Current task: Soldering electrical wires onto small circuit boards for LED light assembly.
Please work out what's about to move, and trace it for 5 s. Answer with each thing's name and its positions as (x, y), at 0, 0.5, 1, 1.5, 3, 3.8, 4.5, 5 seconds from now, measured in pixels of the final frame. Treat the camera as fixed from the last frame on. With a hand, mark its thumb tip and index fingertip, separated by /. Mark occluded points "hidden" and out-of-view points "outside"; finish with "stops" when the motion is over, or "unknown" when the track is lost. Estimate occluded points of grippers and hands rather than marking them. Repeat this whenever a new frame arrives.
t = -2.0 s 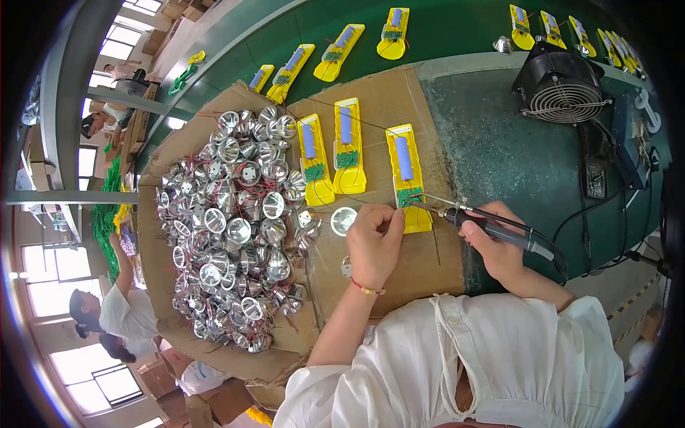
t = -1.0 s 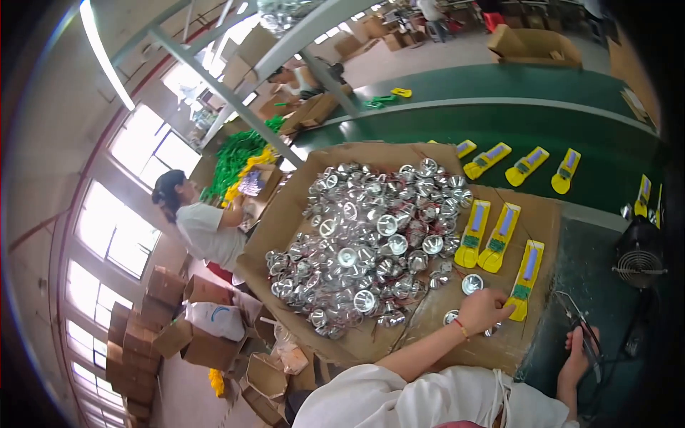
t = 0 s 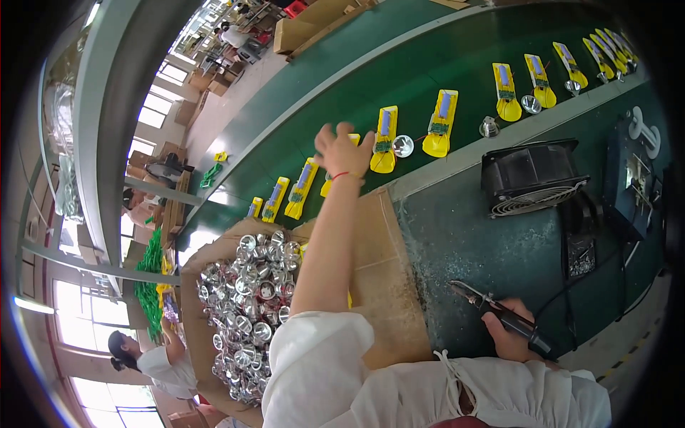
soldering iron: (505, 316) (509, 315) (516, 304) (501, 336) (426, 337) (430, 334) (435, 337) (466, 336)
yellow housing with circuit board: (338, 163) (370, 161) (362, 300) stops
yellow housing with circuit board: (384, 139) (391, 156) (392, 294) stops
left hand: (374, 138)/(353, 133) (382, 178)/(378, 178) (349, 346)/(335, 346) (363, 352)/(361, 350) (359, 325)/(357, 330) (358, 322)/(356, 322) (357, 320)/(355, 321) (353, 324)/(349, 320)
right hand: (486, 315)/(495, 306) (488, 311)/(497, 303) (501, 298)/(503, 291) (482, 331)/(487, 320) (403, 333)/(409, 328) (405, 329)/(413, 323) (415, 333)/(424, 324) (449, 332)/(455, 321)

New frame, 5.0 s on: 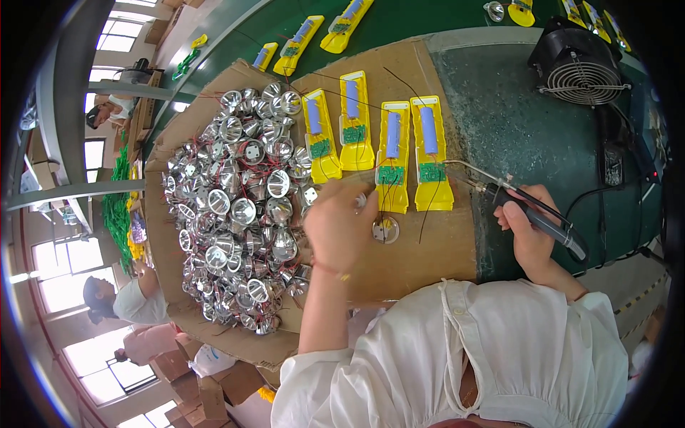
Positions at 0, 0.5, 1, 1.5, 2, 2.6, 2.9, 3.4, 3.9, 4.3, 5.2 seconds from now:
soldering iron: (527, 212) (560, 199) (555, 180) (550, 201) (546, 228) (521, 221) (521, 220) (526, 219) (523, 219) (517, 213) (552, 220)
yellow housing with circuit board: (393, 156) (400, 25) (415, 12) stops
yellow housing with circuit board: (430, 153) (430, 153) (430, 153) (430, 153) (430, 153) (430, 153) (430, 153) (430, 153) (430, 153) (430, 153) (470, 81)
silver reflector cup: (385, 229) (405, 74) (392, 41) stops
silver reflector cup: (360, 201) (359, 200) (358, 198) (382, 235) (396, 243) hidden hidden hidden hidden hidden (479, 144)
left hand: (372, 195)/(366, 189) (377, 43)/(371, 52) (376, 195)/(336, 179) (377, 205)/(353, 174) (398, 207)/(392, 198) (417, 191)/(412, 193) (423, 187)/(417, 191) (425, 185)/(418, 190) (421, 185)/(415, 192) (420, 185)/(413, 193) (434, 124)/(433, 135)
right hand: (507, 204)/(510, 193) (551, 195)/(550, 187) (549, 175)/(543, 177) (543, 194)/(538, 188) (524, 217)/(526, 207) (495, 213)/(501, 203) (495, 211)/(501, 205) (502, 209)/(507, 203) (497, 211)/(501, 202) (489, 201)/(494, 196) (525, 207)/(528, 200)

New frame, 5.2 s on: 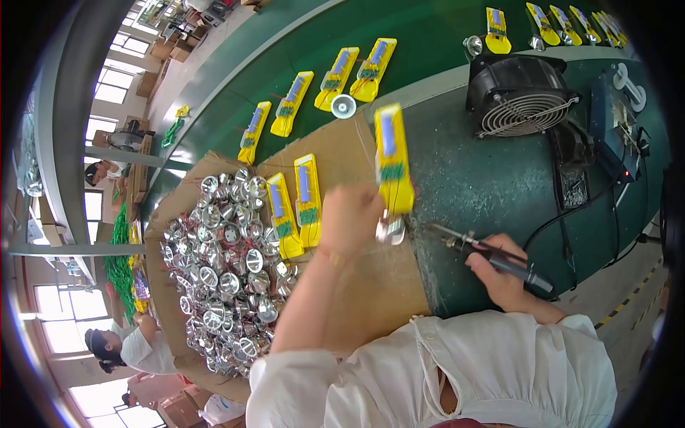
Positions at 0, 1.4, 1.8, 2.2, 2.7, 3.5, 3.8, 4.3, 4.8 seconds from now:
soldering iron: (503, 262) (497, 258) (489, 281) (461, 288) (451, 284) (473, 284) (471, 283) (482, 259) hidden
yellow housing with circuit board: (393, 158) (396, 112) stops
yellow housing with circuit board: (336, 78) (336, 78) (336, 78) (336, 78) (336, 78) (336, 78) (367, 225) (367, 243) (367, 243)
silver reflector cup: (390, 229) (370, 139) stops
silver reflector cup: hidden hidden (331, 280) hidden hidden (343, 290) (353, 288) (345, 301) (345, 301)
left hand: (378, 195)/(380, 203) (309, 270)/(307, 263) (338, 282)/(334, 281) (366, 272)/(361, 274) (367, 270)/(360, 278) (362, 284)/(352, 285) (372, 306)/(366, 301) (251, 307)/(229, 296) (360, 309)/(360, 293)
right hand: (473, 256)/(477, 247) (477, 251)/(480, 243) (461, 275)/(467, 265) (430, 285)/(437, 274) (421, 280)/(428, 273) (442, 278)/(448, 270) (444, 279)/(450, 269) (462, 254)/(465, 249) unknown

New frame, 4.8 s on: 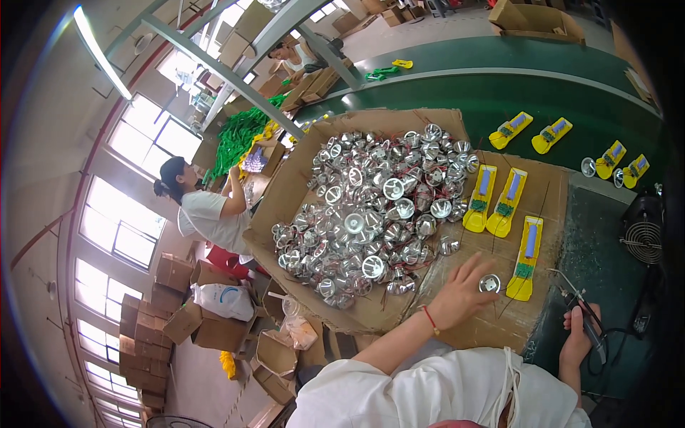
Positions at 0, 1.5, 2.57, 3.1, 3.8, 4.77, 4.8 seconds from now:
soldering iron: hidden (569, 328) (567, 327) (568, 326) (583, 329) (592, 323) (593, 323)
yellow housing with circuit board: (552, 135) (552, 135) (552, 135) (552, 135) (552, 135) (563, 197) (562, 206)
silver reflector cup: (489, 285) hidden (509, 300) (506, 301) (598, 162) stops
left hand: (481, 304)/(495, 290) (507, 280)/(503, 278) (509, 284)/(503, 284) (509, 284)/(505, 285) (506, 281)/(502, 281) (539, 207)/(533, 210) (535, 225)/(530, 229)

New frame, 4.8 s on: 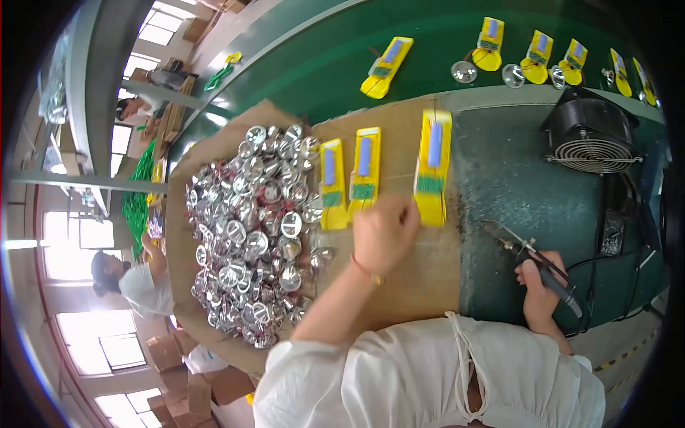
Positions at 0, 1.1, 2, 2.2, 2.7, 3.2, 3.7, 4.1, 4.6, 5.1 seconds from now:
soldering iron: (542, 273) (501, 300) (506, 290) (507, 290) (505, 297) (498, 294) (527, 275) (539, 242) (548, 234) (549, 231)
yellow housing with circuit board: (432, 168) (423, 226) stops
left hand: (413, 191)/(409, 197) (399, 258)/(396, 256) (411, 251)/(404, 255) (410, 251)/(403, 255) (413, 260)/(409, 259) (419, 258)/(413, 257) (423, 254)/(418, 257) (425, 249)/(419, 255) stops
right hand: (527, 260)/(530, 256) (476, 287)/(484, 279) (482, 274)/(487, 268) (482, 276)/(487, 268) (478, 281)/(484, 275) (471, 281)/(480, 276) (511, 262)/(512, 255) (534, 233)/(530, 231) (536, 225)/(532, 220) (537, 224)/(534, 219)

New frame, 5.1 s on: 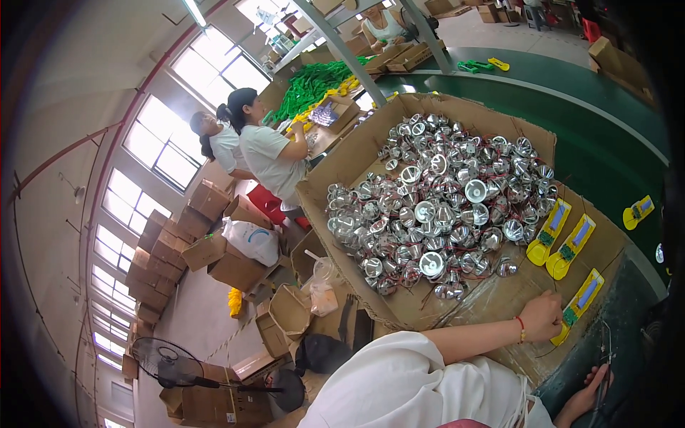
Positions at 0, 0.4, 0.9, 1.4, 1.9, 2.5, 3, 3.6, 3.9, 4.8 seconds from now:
soldering iron: (605, 377) (604, 376) (604, 375) (604, 375) (605, 373) (601, 379) (593, 386) (590, 387) (593, 386) (595, 388)
yellow housing with circuit board: (578, 305) (578, 305) (578, 305) (578, 305) (576, 307) (595, 299) (613, 184) stops
yellow housing with circuit board: (638, 212) (638, 212) (638, 212) (638, 212) (638, 212) (638, 212) (638, 212) (638, 212) (653, 236) (575, 308)
silver reflector cup: hidden hidden hidden hidden hidden hidden (590, 207) (590, 191) stops
left hand: (556, 325)/(547, 326) (555, 325)/(546, 327) (555, 326)/(546, 327) (555, 326)/(547, 327) (558, 322)/(556, 319) (571, 308)/(568, 309) (598, 188)/(597, 187) (636, 210)/(632, 199) (620, 239)/(615, 240) (506, 289)/(512, 279)
right hand: (606, 365)/(603, 363) (606, 364)/(602, 363) (606, 364)/(603, 362) (608, 364)/(607, 360) (608, 364)/(605, 361) (605, 367)/(600, 366) (597, 370)/(595, 370) (591, 370)/(592, 371) (597, 370)/(596, 370) (599, 370)/(598, 368)

